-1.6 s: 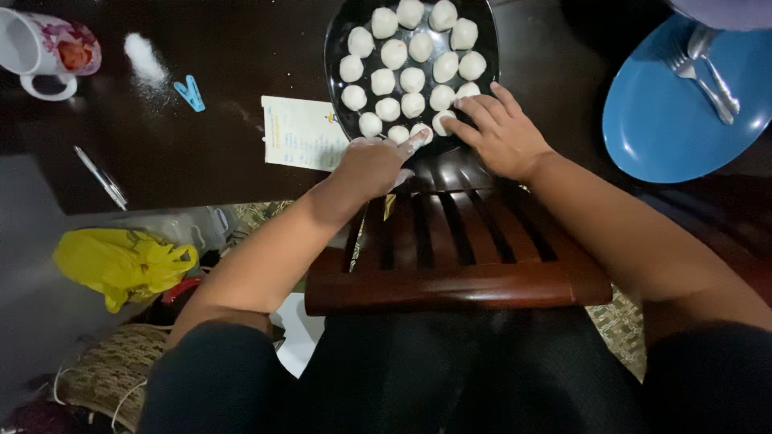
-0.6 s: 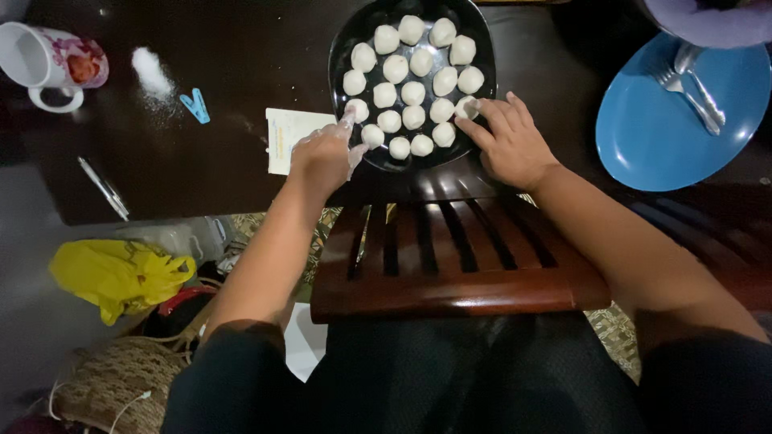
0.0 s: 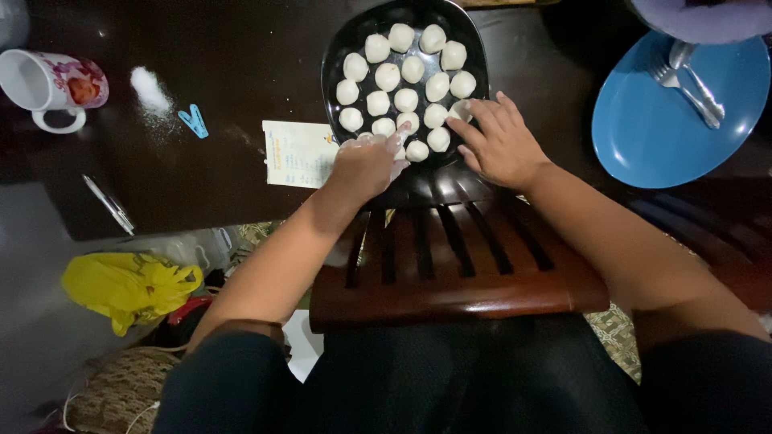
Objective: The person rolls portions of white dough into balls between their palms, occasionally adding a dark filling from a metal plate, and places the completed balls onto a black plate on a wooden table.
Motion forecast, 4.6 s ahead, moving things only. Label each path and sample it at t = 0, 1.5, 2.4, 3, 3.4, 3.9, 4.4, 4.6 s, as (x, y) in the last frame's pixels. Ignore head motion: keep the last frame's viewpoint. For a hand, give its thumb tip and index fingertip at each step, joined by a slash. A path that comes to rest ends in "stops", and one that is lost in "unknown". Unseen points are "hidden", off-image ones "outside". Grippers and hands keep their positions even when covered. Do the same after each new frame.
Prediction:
left hand: (406, 165)/(407, 125) (396, 121)/(382, 89) (350, 163)/(339, 139) (417, 219)/(420, 171) (757, 323)/outside outside (266, 268)/(253, 254) (329, 238)/(314, 228)
right hand: (462, 151)/(450, 118) (427, 134)/(421, 91) (429, 166)/(420, 124) (522, 281)/(513, 231) outside outside (716, 359)/(708, 332) (569, 325)/(566, 302)

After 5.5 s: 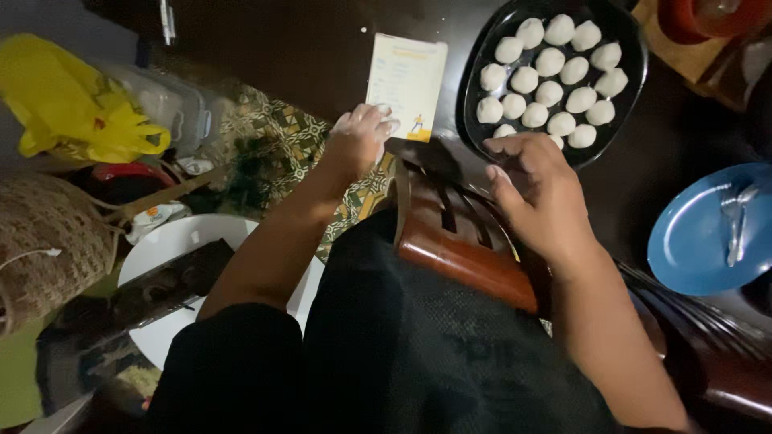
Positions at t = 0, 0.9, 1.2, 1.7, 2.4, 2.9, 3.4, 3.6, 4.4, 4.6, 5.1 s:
paper card with handwritten notes: (405, 87) (407, 100) (412, 95) (455, 95) stops
left hand: (379, 135)/(392, 123) (364, 95)/(369, 80) (363, 99)/(373, 78) (375, 96)/(372, 70) (346, 76)/(338, 72) (340, 60)/(326, 61) (338, 67)/(340, 21) (308, 36)/(343, 18) (347, 66)/(347, 54) (361, 89)/(376, 78) (378, 92)/(380, 66)
right hand: (488, 171)/(491, 143) (518, 148)/(520, 126) (519, 142)/(522, 122) (521, 139)/(524, 120) (521, 138)/(523, 118) (523, 135)/(527, 116) (526, 135)/(528, 117) (527, 136)/(529, 118) stops

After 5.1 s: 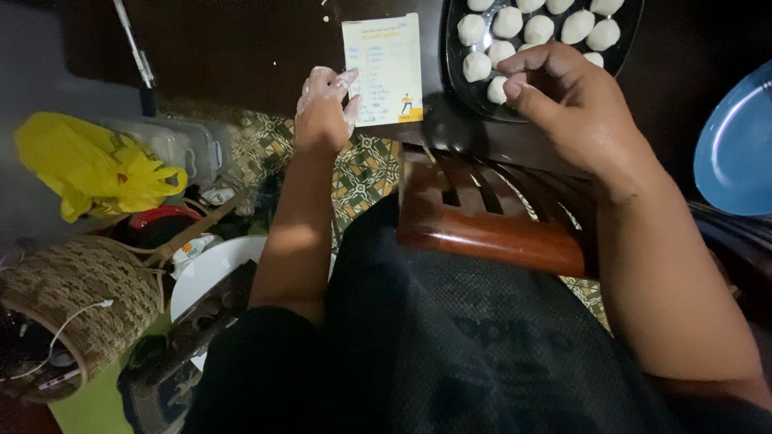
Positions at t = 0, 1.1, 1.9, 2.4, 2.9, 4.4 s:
left hand: (356, 100)/(351, 75) (339, 85)/(331, 91) (326, 84)/(321, 91) (333, 78)/(325, 90) (343, 79)/(329, 95) (344, 83)/(331, 90)

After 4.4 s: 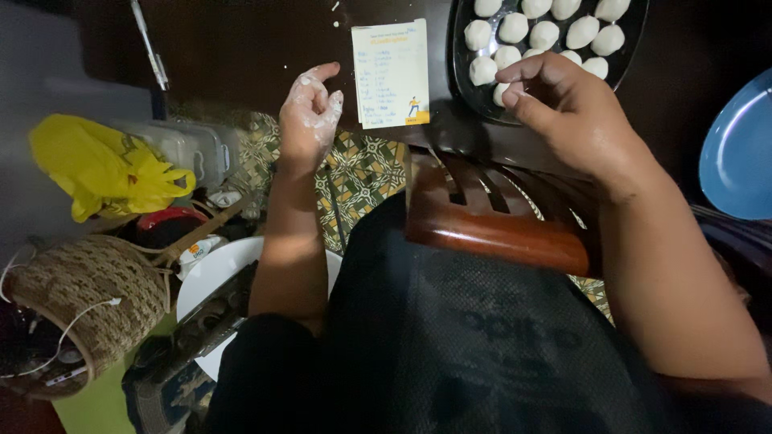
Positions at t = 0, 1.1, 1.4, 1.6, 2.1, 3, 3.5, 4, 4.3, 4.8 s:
paper card with handwritten notes: (391, 74) (391, 74) (391, 74) (391, 74) (391, 74) (391, 74) (391, 74) (391, 74) (365, 71) (368, 67)
left hand: (337, 95)/(325, 103) (333, 96)/(318, 93) (322, 95)/(305, 94) (321, 92)/(302, 94) (310, 89)/(295, 95) (315, 93)/(297, 98) (312, 81)/(299, 88) (336, 88)/(340, 86) (342, 82)/(339, 82) (348, 70)/(333, 78)
right hand: (508, 100)/(504, 79) (497, 101)/(493, 84) (492, 103)/(489, 87) (491, 103)/(486, 86) (489, 102)/(482, 84) (488, 98)/(483, 81) (486, 105)/(480, 85) (480, 98)/(476, 80) stops

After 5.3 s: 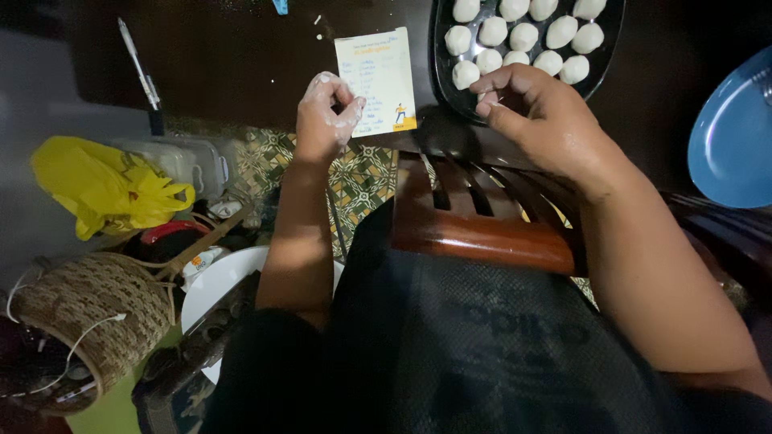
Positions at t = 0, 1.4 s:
paper card with handwritten notes: (376, 82) (440, 57)
left hand: (358, 101)/(340, 106) (408, 62)/(408, 40)
right hand: (481, 111)/(477, 94) (617, 201)/(629, 183)

